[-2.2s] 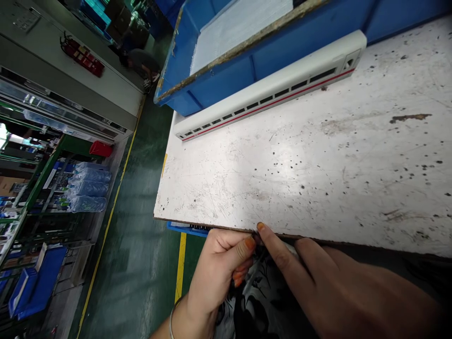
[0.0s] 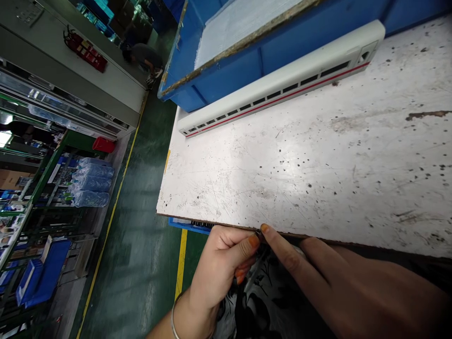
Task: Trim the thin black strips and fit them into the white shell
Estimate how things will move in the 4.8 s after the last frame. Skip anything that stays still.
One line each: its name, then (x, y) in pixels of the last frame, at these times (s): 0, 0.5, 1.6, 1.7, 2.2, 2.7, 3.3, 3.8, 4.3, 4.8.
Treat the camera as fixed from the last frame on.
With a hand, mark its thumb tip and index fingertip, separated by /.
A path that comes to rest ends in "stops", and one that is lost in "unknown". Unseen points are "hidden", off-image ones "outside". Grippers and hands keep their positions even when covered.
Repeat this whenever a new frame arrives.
thin black strip: (240, 305) (240, 305) (239, 305) (239, 305) (239, 305) (238, 307) (239, 307) (240, 307) (239, 309) (237, 329)
left hand: (262, 233)/(239, 268) (262, 234)/(241, 269) (263, 233)/(240, 268) (262, 234)/(240, 269) (262, 233)/(239, 268) (262, 233)/(239, 269) (262, 234)/(240, 268) (262, 233)/(239, 267) (262, 233)/(238, 268) (247, 232)/(260, 253)
right hand: (292, 275)/(269, 225) (293, 280)/(268, 230) (282, 281)/(267, 227) (282, 278)/(267, 226) (289, 267)/(270, 222) (280, 277)/(269, 226) (295, 258)/(272, 220) (284, 276)/(269, 223) (296, 261)/(271, 221) (314, 281)/(268, 222)

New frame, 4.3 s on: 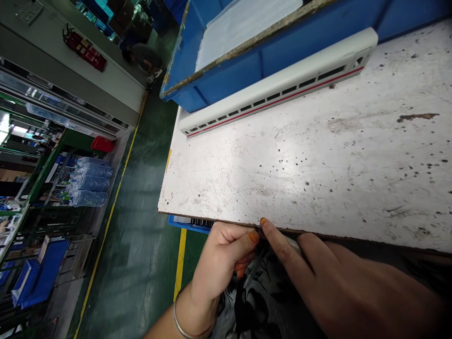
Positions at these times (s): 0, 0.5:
thin black strip: (239, 300) (238, 317)
left hand: (262, 228)/(239, 262) (248, 228)/(260, 248)
right hand: (294, 255)/(271, 217) (311, 274)/(267, 219)

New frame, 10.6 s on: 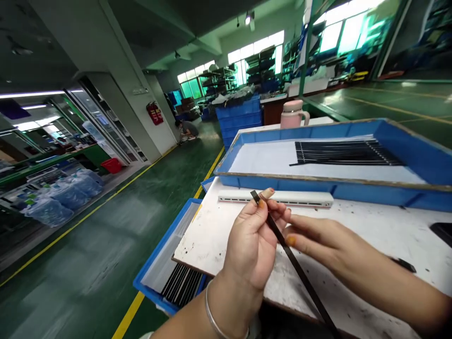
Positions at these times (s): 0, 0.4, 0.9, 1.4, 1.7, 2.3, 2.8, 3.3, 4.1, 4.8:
white train shell with red stripe: (275, 198) (275, 198) (275, 198) (275, 198) (275, 198) (275, 198) (275, 198) (277, 198) (288, 211) (286, 213)
thin black strip: (293, 261) (302, 200) (307, 189) (304, 193) (306, 193) (305, 192) (306, 192) (317, 193) (295, 214) (289, 216)
left hand: (267, 199)/(270, 192) (278, 180)/(263, 163) (272, 185)/(268, 174) (274, 189)/(268, 178) (275, 191)/(270, 179) (274, 192)/(270, 178) (274, 192)/(270, 178) (226, 198)/(227, 186) (235, 198)/(243, 202) (240, 208)/(244, 204)
right hand: (284, 232)/(277, 237) (303, 195)/(304, 211) (317, 188)/(304, 190) (312, 197)/(301, 192) (312, 201)/(303, 192) (314, 199)/(304, 190) (312, 198)/(301, 188) (309, 194)/(303, 185) (280, 214)/(276, 211) (278, 217)/(274, 213)

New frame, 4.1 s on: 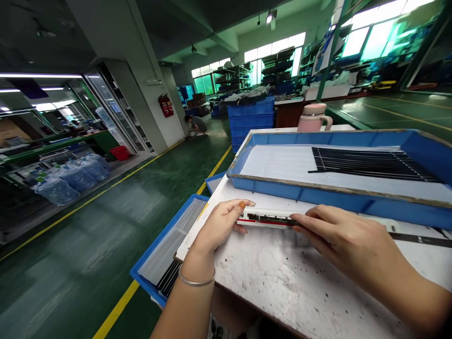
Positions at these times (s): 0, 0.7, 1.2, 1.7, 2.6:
white train shell with red stripe: (307, 221) (304, 223) (307, 203) (299, 200) (295, 199)
thin black strip: (321, 227) (313, 229) (312, 205) (309, 203) (307, 200)
left hand: (251, 201)/(257, 205) (256, 213)/(258, 208) (249, 201)/(245, 194) (244, 200)/(238, 191) (238, 197)/(234, 190)
right hand: (302, 225)/(296, 220) (300, 228)/(293, 223) (311, 240)/(295, 232) (332, 190)/(314, 191) (418, 177)/(378, 182)

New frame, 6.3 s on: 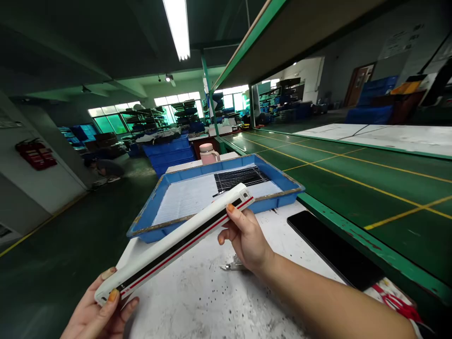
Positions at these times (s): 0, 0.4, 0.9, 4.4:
white train shell with red stripe: (180, 243) (185, 240) (171, 245) hidden
left hand: (121, 288)/(111, 270) (123, 284)/(115, 268) (111, 295)/(100, 279) outside
right hand: (224, 202)/(214, 203) (224, 203)/(215, 206) (226, 193)/(224, 188) unknown

